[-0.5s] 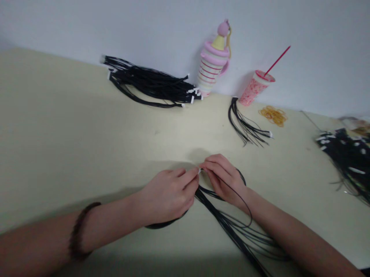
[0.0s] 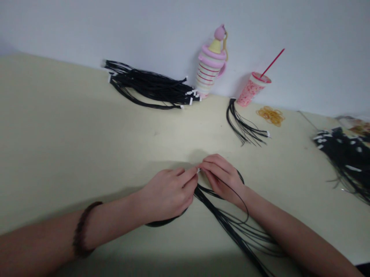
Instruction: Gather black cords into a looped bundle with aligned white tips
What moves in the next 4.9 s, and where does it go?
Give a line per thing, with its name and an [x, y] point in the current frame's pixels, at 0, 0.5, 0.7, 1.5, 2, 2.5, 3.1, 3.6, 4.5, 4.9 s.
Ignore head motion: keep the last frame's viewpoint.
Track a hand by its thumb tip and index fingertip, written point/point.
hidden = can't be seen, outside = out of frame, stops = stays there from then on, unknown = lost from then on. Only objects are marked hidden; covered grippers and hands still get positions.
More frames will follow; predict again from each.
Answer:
black cord bundle with white connectors: [199, 192] [200, 192] [201, 193] [204, 196] [203, 195] [206, 197] [210, 200] [203, 196] stops
left hand: [193, 192]/[198, 178] [193, 192]/[199, 177] [193, 191]/[199, 177] [189, 192]/[199, 183] [193, 191]/[201, 184] [194, 193]/[201, 185] [193, 190]/[200, 176] [194, 193]/[199, 182] stops
right hand: [207, 173]/[198, 168] [262, 211]/[249, 208] [250, 205]/[240, 199] [226, 211]/[221, 212] [214, 200]/[212, 204] outside/[359, 217] unknown

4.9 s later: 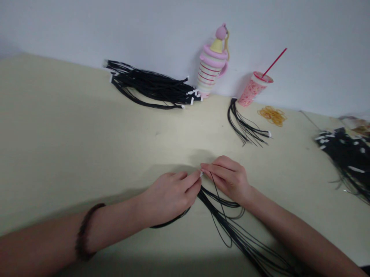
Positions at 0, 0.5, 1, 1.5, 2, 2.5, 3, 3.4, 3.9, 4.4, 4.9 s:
left hand: [192, 193]/[199, 183] [192, 193]/[199, 182] [192, 191]/[200, 180] [193, 191]/[201, 180] [195, 194]/[201, 182] [190, 192]/[200, 185] [188, 192]/[199, 188] [191, 192]/[202, 188] [192, 193]/[202, 190] [193, 189]/[201, 175] [193, 189]/[202, 175]
right hand: [208, 175]/[202, 168] [207, 173]/[201, 167] [207, 174]/[201, 166] [205, 174]/[198, 168] [259, 246]/[259, 253] [241, 184]/[236, 182] [238, 180]/[233, 179] [227, 206]/[231, 211] [215, 198]/[215, 196] [212, 198]/[209, 200] [213, 199]/[212, 200]

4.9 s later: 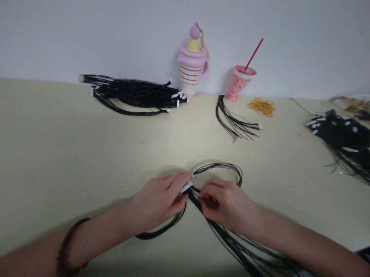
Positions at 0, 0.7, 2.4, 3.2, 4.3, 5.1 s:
black cord bundle with white connectors: [195, 195] [195, 195] [198, 204] [194, 196] stops
right hand: [206, 201]/[205, 203] [262, 199]/[250, 192] outside [207, 176]/[204, 171] [201, 177]/[195, 173] [235, 168]/[216, 173]

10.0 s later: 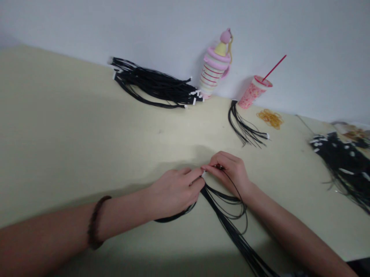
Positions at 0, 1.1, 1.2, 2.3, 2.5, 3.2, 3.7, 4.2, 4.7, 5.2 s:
left hand: [198, 190]/[203, 182] [198, 191]/[203, 181] [198, 191]/[203, 182] [199, 191]/[203, 183] [199, 191]/[204, 182] [190, 188]/[205, 185] [189, 187]/[205, 184] [190, 186]/[206, 183] [191, 186]/[199, 186] [188, 187]/[200, 187]
right hand: [206, 168]/[211, 170] [207, 168]/[212, 168] [207, 169]/[212, 169] [236, 210]/[236, 214] [250, 229]/[246, 217] [238, 179]/[234, 176] [245, 190]/[246, 188] [217, 202]/[214, 204] [214, 192]/[211, 196] [208, 189]/[208, 191]

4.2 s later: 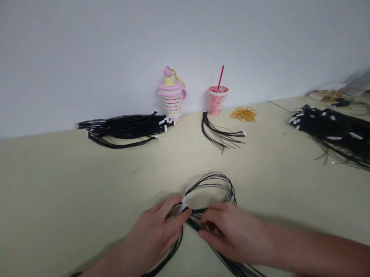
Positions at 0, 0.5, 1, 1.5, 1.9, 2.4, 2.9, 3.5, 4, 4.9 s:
left hand: [174, 222]/[191, 212] [175, 221]/[184, 218] [173, 223]/[186, 218] [173, 224]/[186, 217] [172, 224]/[186, 220] [172, 223]/[187, 216] [172, 222]/[187, 221] [172, 222]/[186, 223] stops
right hand: [203, 232]/[204, 233] [199, 219]/[200, 224] [194, 217]/[196, 219] [195, 214]/[197, 218] [192, 216]/[195, 216] [192, 214]/[196, 215] [191, 219]/[195, 213] [191, 215]/[195, 212] [188, 218]/[194, 212] [186, 218]/[189, 209]

